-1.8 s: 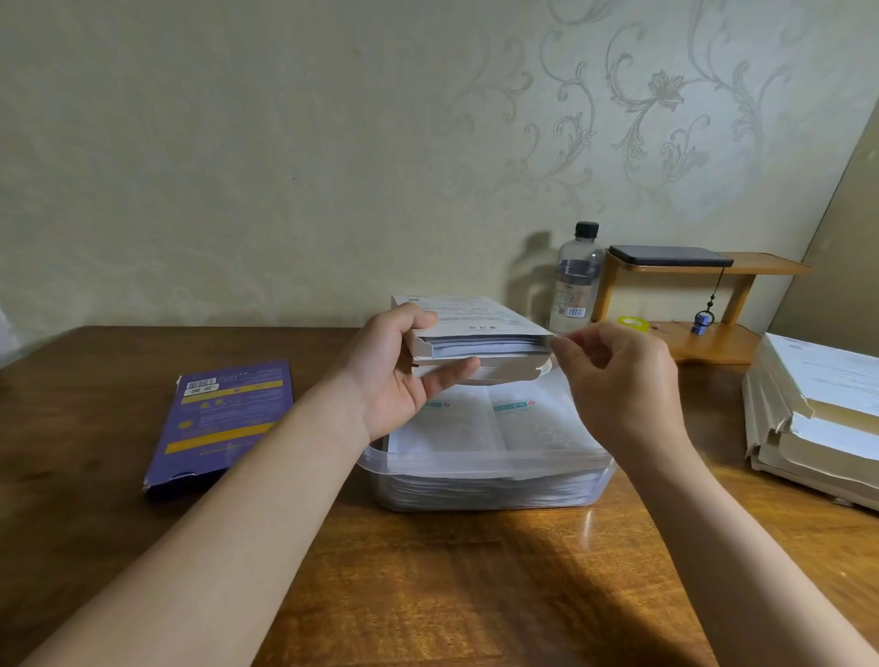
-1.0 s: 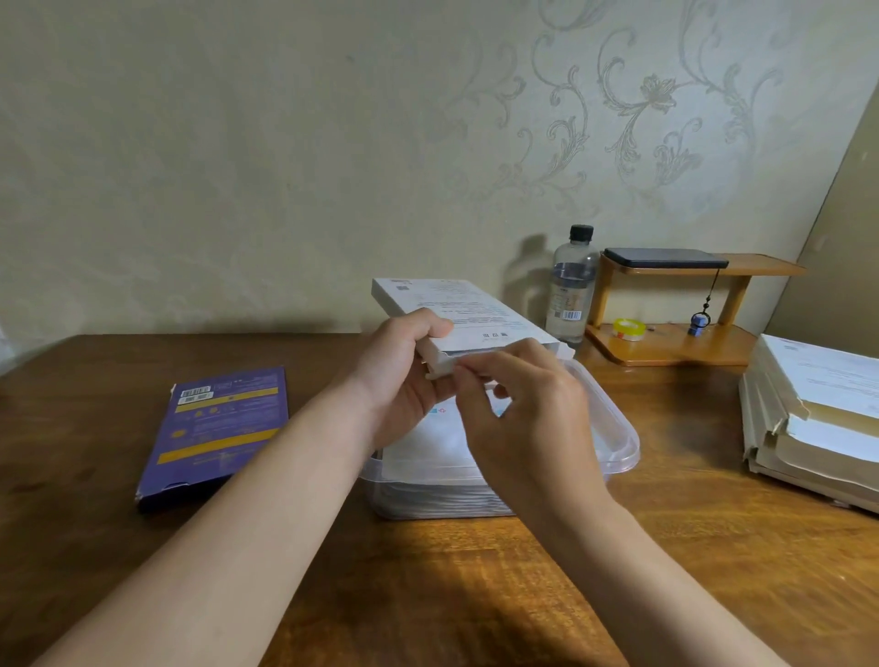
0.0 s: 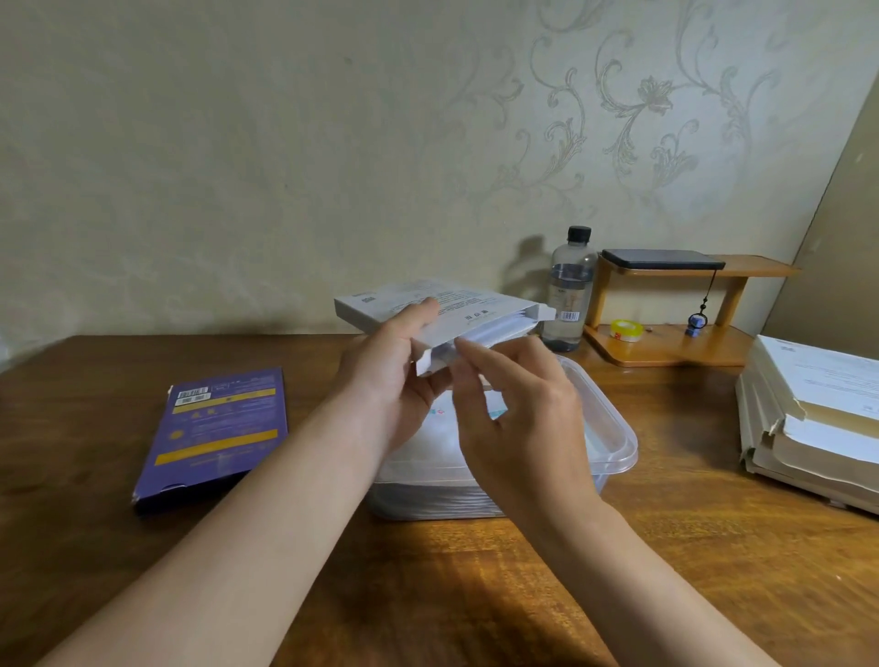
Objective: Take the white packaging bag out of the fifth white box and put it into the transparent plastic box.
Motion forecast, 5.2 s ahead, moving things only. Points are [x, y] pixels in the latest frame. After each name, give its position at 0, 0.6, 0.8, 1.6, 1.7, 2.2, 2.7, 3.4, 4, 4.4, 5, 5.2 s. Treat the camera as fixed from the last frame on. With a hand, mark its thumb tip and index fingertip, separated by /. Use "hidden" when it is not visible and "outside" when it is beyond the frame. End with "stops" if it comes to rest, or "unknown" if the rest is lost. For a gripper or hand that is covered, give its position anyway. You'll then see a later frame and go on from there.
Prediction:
white cardboard box: [442, 315] [438, 319] [438, 323] [440, 329] [436, 328] [438, 324] [438, 337] [428, 329] [385, 323] [384, 318] stops
white sachet with teal label: hidden hidden hidden hidden hidden hidden [448, 371] [455, 372] [526, 346] [538, 376] [520, 422] [522, 431]
left hand: [445, 305]/[448, 310] [442, 313]/[445, 313] [444, 315]/[448, 317] [443, 325]/[454, 329] [440, 323]/[454, 328] [449, 323]/[458, 322] [449, 334]/[458, 342] [442, 330]/[444, 329] [415, 322]/[407, 323] [409, 317]/[400, 318] stops
right hand: [460, 361]/[455, 334] [480, 388]/[476, 354] [480, 380]/[471, 349] [489, 379]/[488, 367] [487, 375]/[485, 364] [493, 379]/[497, 379] [493, 385]/[494, 387] [496, 367]/[499, 370] [604, 290]/[605, 285] [557, 317]/[557, 321] [496, 402]/[502, 350] [484, 443]/[480, 381]

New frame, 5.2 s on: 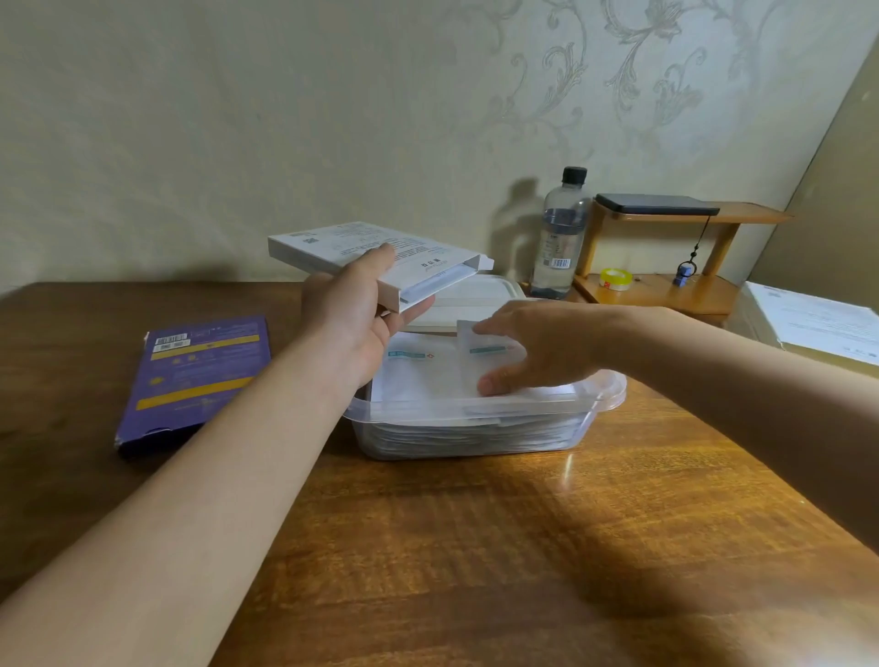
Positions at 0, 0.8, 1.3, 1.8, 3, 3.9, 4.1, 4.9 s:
white cardboard box: [375, 256] [382, 258] [384, 258] [384, 259] [384, 258] [345, 250] [326, 244] [319, 247]
white sachet with teal label: [514, 371] [513, 377] [511, 370] [526, 395] [508, 390] stops
white sachet with teal label: hidden hidden hidden hidden hidden [441, 243] [467, 215] [448, 344]
left hand: [400, 256]/[385, 255] [405, 256]/[392, 255] [406, 256]/[391, 255] [406, 257]/[393, 256] [384, 240]/[400, 252] [364, 235]/[363, 242] [351, 232]/[348, 248] [339, 236]/[328, 245]
right hand: [475, 386]/[470, 326] [521, 402]/[476, 341] [480, 395]/[450, 318] [467, 426]/[435, 350] [438, 278]/[417, 267] [461, 252]/[479, 242] [506, 191]/[525, 195] [441, 297]/[441, 282]

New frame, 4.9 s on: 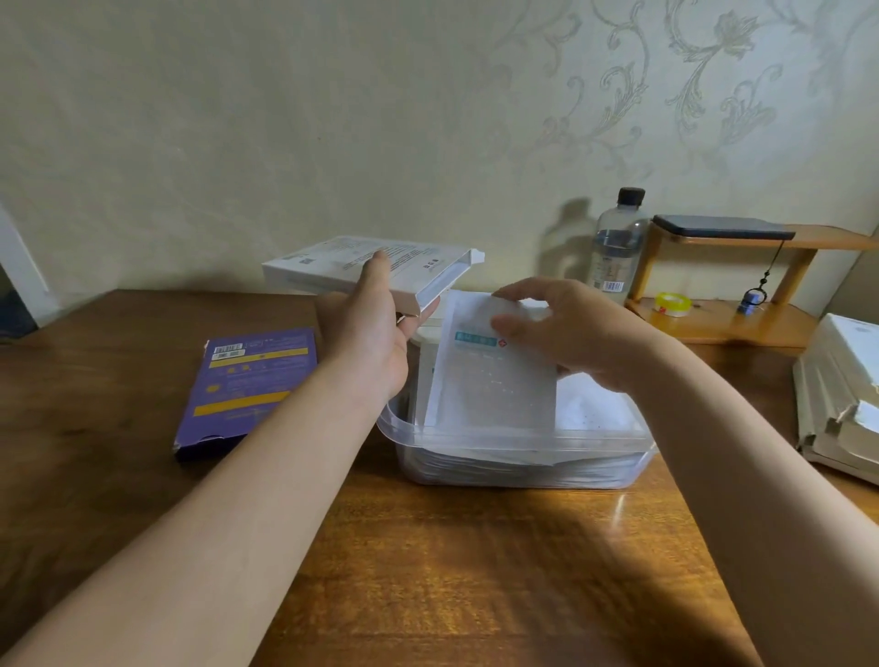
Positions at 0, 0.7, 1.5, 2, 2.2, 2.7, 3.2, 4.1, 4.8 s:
white cardboard box: [371, 267] [373, 265] [377, 265] [380, 264] [386, 263] [404, 270] [417, 272] [412, 273] [403, 270]
white sachet with teal label: [494, 369] [461, 397] [456, 398] [457, 399] [459, 398] [469, 396] stops
white sachet with teal label: hidden hidden hidden hidden hidden hidden hidden [500, 291] [578, 361]
left hand: [391, 256]/[380, 265] [393, 257]/[382, 269] [397, 258]/[391, 268] [401, 257]/[390, 266] [401, 256]/[391, 263] [402, 255]/[414, 267] [417, 264]/[427, 271] [415, 263]/[418, 271] [415, 263]/[411, 270]
right hand: [489, 320]/[489, 305] [446, 420]/[429, 357] [434, 425]/[414, 366] [437, 428]/[414, 368] [434, 425]/[418, 362] [476, 299]/[472, 269] [473, 298]/[457, 290] [513, 301]/[545, 283] [585, 318]/[577, 290]

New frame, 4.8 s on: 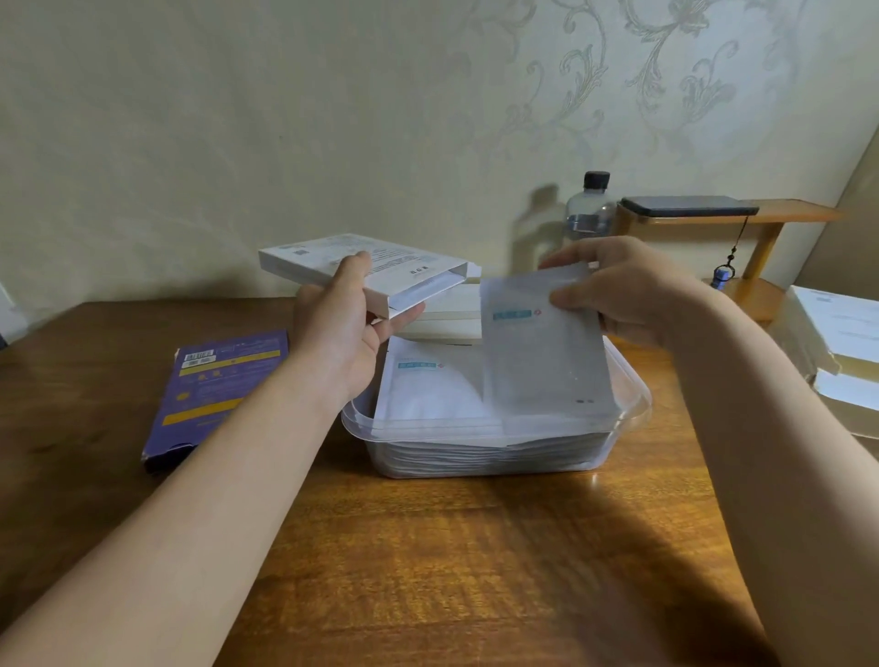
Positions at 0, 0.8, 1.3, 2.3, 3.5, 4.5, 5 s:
white cardboard box: [365, 265] [367, 265] [370, 263] [370, 263] [372, 264] [372, 267] [387, 270]
white sachet with teal label: [545, 347] [532, 386] stops
left hand: [376, 258]/[374, 266] [375, 258]/[371, 264] [376, 257]/[374, 262] [376, 257]/[371, 264] [377, 257]/[374, 260] [366, 248]/[384, 263] [371, 253]/[394, 263]
right hand: [551, 303]/[541, 276] [501, 422]/[483, 342] [505, 444]/[490, 357] [467, 413]/[478, 337] [479, 409]/[475, 335] [463, 317]/[450, 269] [439, 291]/[419, 283]

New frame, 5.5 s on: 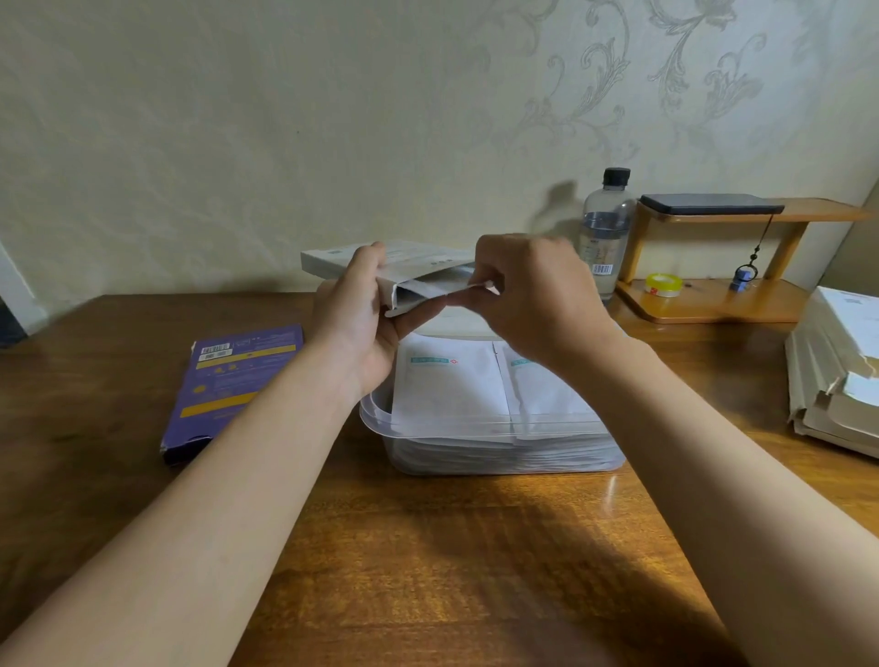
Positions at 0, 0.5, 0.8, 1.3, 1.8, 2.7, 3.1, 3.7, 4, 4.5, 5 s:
white cardboard box: [394, 267] [355, 268] [357, 261] [359, 260] [363, 257] [370, 256] [372, 255] [382, 260] [399, 263] [392, 264] [389, 260]
white sachet with teal label: [442, 283] [532, 209] [503, 322] [460, 374] [456, 382] stops
white sachet with teal label: hidden hidden hidden hidden hidden hidden hidden [428, 282] [427, 291] [448, 283] [537, 193]
left hand: [389, 249]/[406, 261] [369, 246]/[379, 261] [359, 245]/[369, 259] [360, 241]/[370, 257] [364, 240]/[371, 256] [369, 241]/[374, 254] [373, 241]/[379, 255] [375, 239]/[395, 256] [386, 246]/[405, 253] [391, 251]/[406, 259] [395, 255]/[406, 256]
right hand: [449, 289]/[482, 288] [556, 187]/[581, 186] [514, 276]/[519, 266] [488, 361]/[477, 314] [443, 403]/[429, 345] [429, 413]/[414, 350] [429, 414]/[412, 350] [467, 284]/[461, 264] [460, 289]/[439, 277] [450, 298]/[484, 287] [567, 182]/[581, 174]

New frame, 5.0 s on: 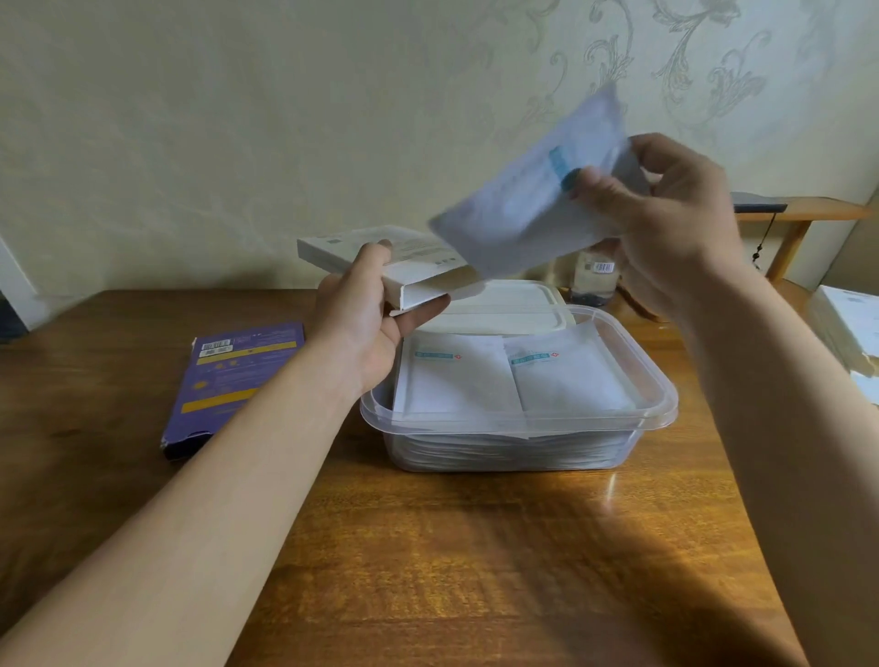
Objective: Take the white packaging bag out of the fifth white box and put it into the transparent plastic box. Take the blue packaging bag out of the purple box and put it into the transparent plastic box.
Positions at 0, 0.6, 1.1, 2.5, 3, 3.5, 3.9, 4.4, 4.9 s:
white cardboard box: [390, 257] [393, 254] [394, 253] [398, 252] [400, 251] [408, 245] [455, 245] [603, 208] outside
white sachet with teal label: [538, 190] [558, 323] [558, 361] [557, 375] [564, 373] stops
left hand: [396, 252]/[407, 253] [390, 247]/[400, 251] [390, 245]/[397, 251] [394, 246]/[401, 252] [394, 244]/[401, 249] [385, 236]/[405, 237] [398, 221]/[427, 241] [516, 206]/[512, 223] outside
right hand: [569, 178]/[583, 171] [572, 282]/[559, 268] [558, 316]/[544, 287] [551, 430]/[517, 341] [519, 402]/[506, 312] [511, 334]/[525, 300] [526, 197]/[524, 238] [694, 163]/[690, 196] outside

